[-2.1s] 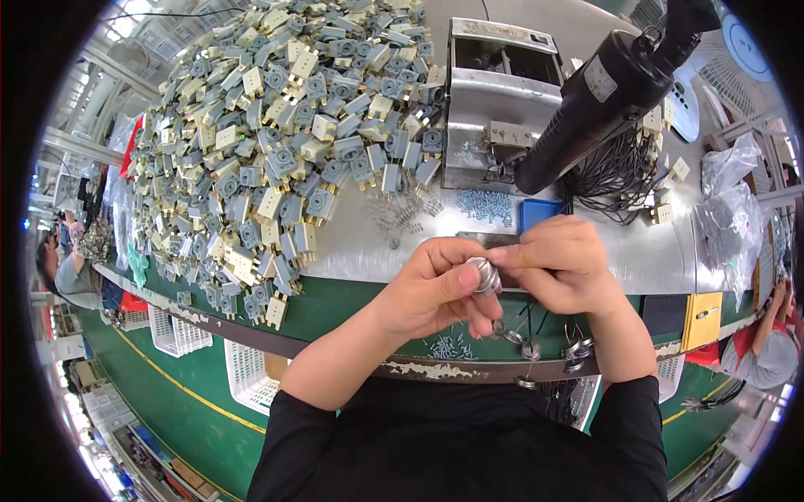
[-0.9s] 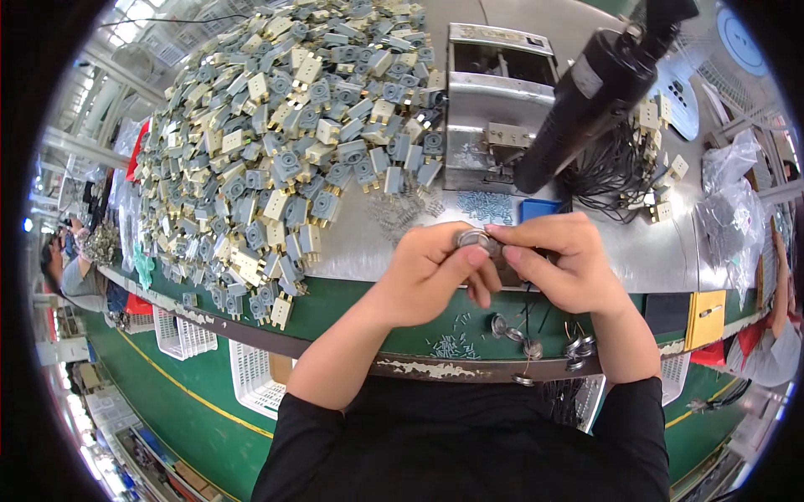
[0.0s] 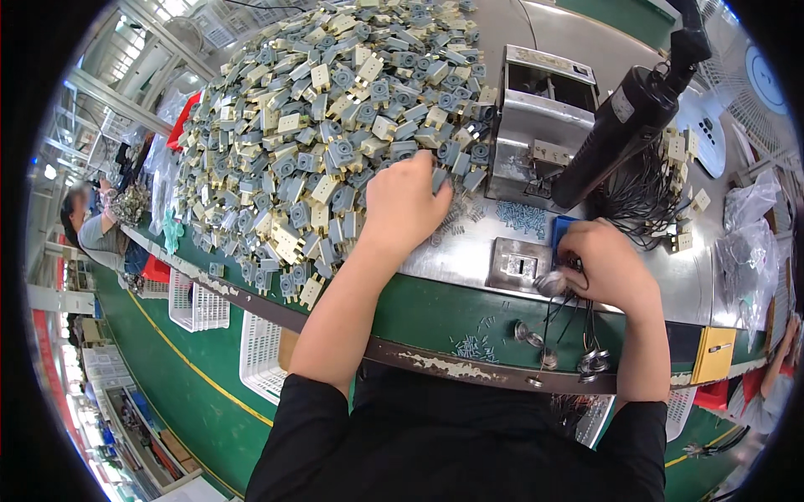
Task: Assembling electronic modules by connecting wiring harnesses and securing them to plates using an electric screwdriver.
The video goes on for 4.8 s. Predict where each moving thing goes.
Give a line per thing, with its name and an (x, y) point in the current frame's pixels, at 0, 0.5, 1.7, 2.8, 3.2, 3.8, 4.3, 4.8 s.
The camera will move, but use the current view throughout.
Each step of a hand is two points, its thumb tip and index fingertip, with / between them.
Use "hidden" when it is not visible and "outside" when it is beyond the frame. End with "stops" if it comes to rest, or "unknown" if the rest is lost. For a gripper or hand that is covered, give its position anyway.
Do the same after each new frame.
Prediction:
round metal capsule with black lead: (550, 284) (546, 281) (524, 280) (539, 294) (522, 292) (513, 294) (567, 287) (592, 264)
gray and cream switch module: (438, 181) (437, 175) (514, 270) (521, 265) stops
small coil spring: hidden hidden hidden hidden hidden (498, 220) (501, 212) (523, 262)
left hand: (445, 184)/(427, 170) (411, 174)/(429, 150) (514, 288)/(524, 257) (515, 270)/(527, 256) (516, 220)/(505, 215) (505, 221)/(509, 214) (506, 211)/(506, 201) (521, 270)/(527, 252)
right hand: (573, 278)/(571, 262) (567, 262)/(571, 255) (567, 262)/(566, 248) (572, 264)/(569, 253) (574, 257)/(567, 249) (571, 260)/(570, 249) (573, 247)/(578, 239) (573, 249)/(567, 227)

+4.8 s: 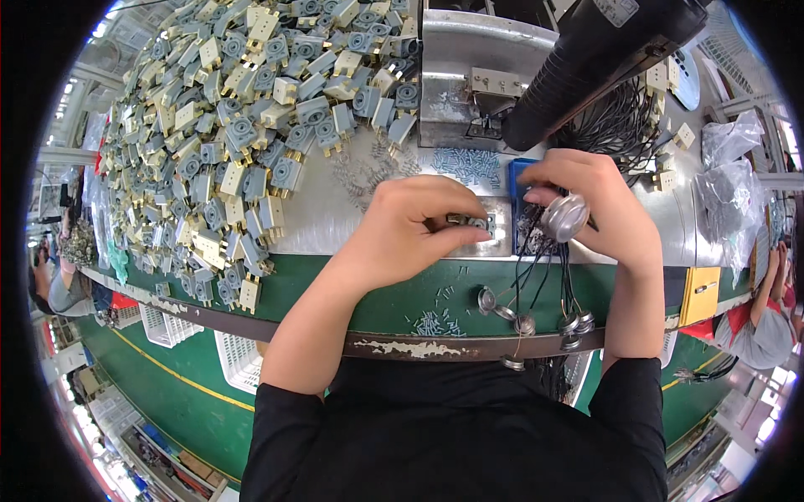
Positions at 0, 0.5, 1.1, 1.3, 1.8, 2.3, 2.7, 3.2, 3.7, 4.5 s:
round metal capsule with black lead: (564, 217) (539, 239) (474, 212) (477, 221) stops
left hand: (475, 232)/(479, 209) (474, 240)/(477, 216) (476, 230)/(480, 181) (477, 239)/(482, 199) (483, 243)/(485, 211) (481, 247)/(487, 216) (483, 247)/(487, 214) stops
right hand: (538, 200)/(527, 175) (579, 266)/(561, 252) (523, 233)/(511, 227) (528, 228)/(523, 221) (525, 227)/(513, 217) (519, 224)/(513, 215) (520, 221)/(513, 214) (519, 213)/(510, 207) (516, 228)/(507, 205) (509, 212)/(500, 188)

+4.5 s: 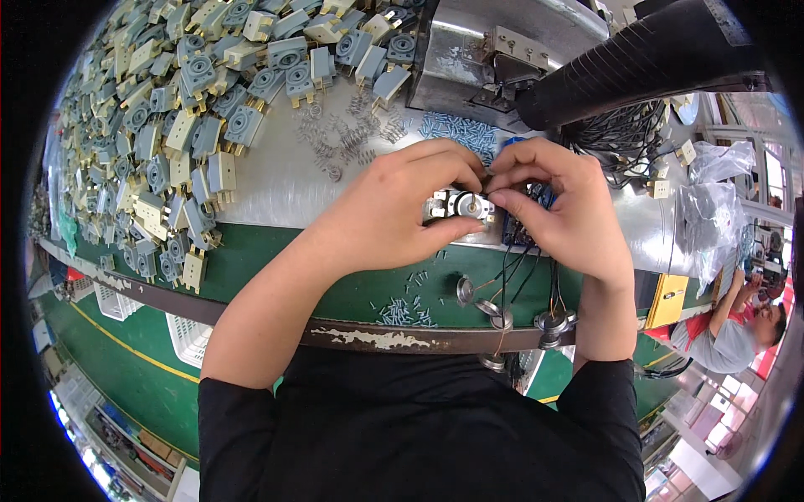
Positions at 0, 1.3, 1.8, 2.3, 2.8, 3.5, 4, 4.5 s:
black electric screwdriver: (641, 65) (682, 68) (675, 18) (664, 17) (653, 7) (672, 2) (690, 66) (672, 186)
right hand: (504, 195)/(498, 166) (756, 141)/outside unknown

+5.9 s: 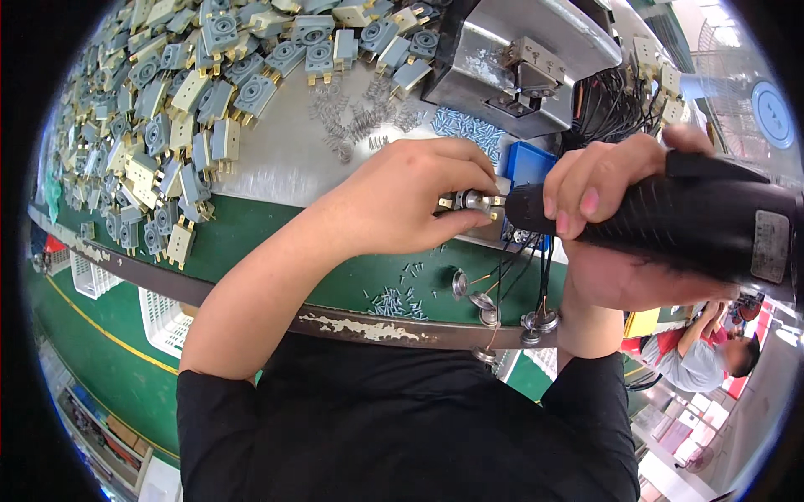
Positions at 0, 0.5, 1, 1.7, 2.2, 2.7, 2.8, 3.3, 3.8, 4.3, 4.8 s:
round metal capsule with black lead: (472, 200) (476, 205) (476, 205) (484, 200) (481, 204) (476, 202) (474, 202) (478, 200) (476, 222) (491, 195) (479, 195)
gray and cream switch module: (464, 202) (464, 202) (464, 202) (464, 202) (464, 202) (464, 202) (464, 202) (464, 202) (465, 224) (471, 197) (461, 195)
black electric screwdriver: (666, 220) (699, 79) (686, 58) (684, 142) (652, 149) (644, 186) (644, 189) (708, 165) (636, 84) (634, 67) (634, 67)
left hand: (472, 220)/(488, 189) (474, 224)/(490, 193) (474, 224)/(492, 194) (480, 219)/(492, 192) (483, 222)/(484, 192) (482, 221)/(483, 191) (483, 221)/(485, 191) (476, 224)/(490, 191) (474, 237)/(483, 214) (491, 222)/(494, 185) (483, 211)/(462, 164)

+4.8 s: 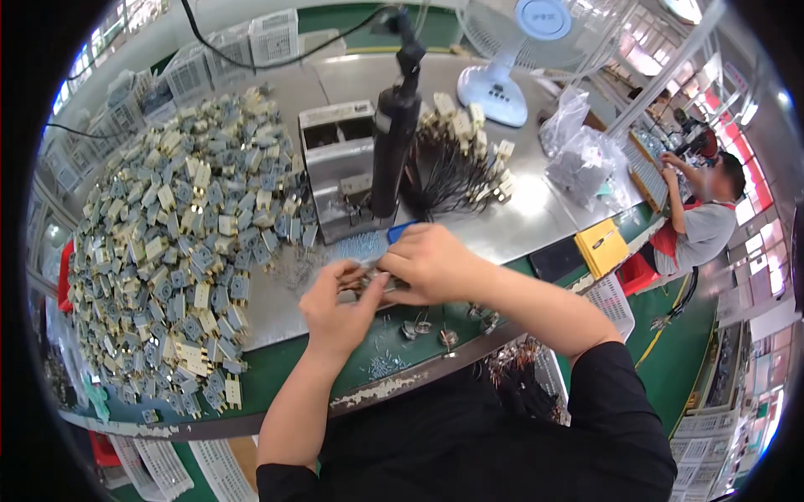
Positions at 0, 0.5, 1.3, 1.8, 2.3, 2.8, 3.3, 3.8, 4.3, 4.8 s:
round metal capsule with black lead: hidden hidden (557, 266) (417, 288) (344, 281) (367, 270) (381, 286) (373, 292) (375, 282) (344, 259)
left hand: (379, 278)/(355, 264) (436, 353)/(440, 311) (437, 366)/(422, 327) (393, 327)/(373, 255) (364, 293)/(351, 287) (363, 265)/(375, 257) (387, 308)/(389, 277) (391, 318)/(369, 285) (378, 288)/(374, 273) (343, 264)/(338, 247)
right hand: (391, 299)/(385, 260) (483, 106)/(497, 116) (452, 218)/(449, 225) (418, 264)/(425, 251) (381, 270)/(376, 259) (395, 264)/(389, 255) (401, 275)/(403, 266) (390, 280)/(398, 270) (393, 269)/(383, 256) (383, 269)/(352, 250)

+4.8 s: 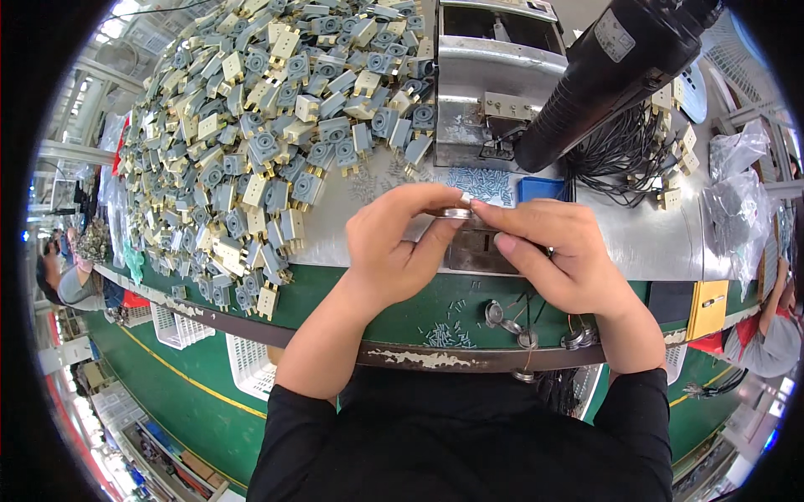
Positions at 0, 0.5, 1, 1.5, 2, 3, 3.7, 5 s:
round metal capsule with black lead: (455, 212) (482, 260) (474, 230) (473, 219) (476, 248) (472, 217) (479, 243) (532, 253)
left hand: (450, 215)/(452, 193) (472, 261)/(490, 256) (481, 239)/(493, 247) (481, 224)/(488, 237) (480, 252)/(482, 277) (480, 228)/(471, 182) (477, 268)/(474, 224) (319, 248)/(307, 226)
right hand: (503, 249)/(471, 209) (527, 263)/(492, 237) (524, 242)/(481, 208) (516, 245)/(478, 194) (518, 248)/(477, 223) (514, 226)/(491, 199) (519, 250)/(492, 228) (545, 238)/(548, 226)

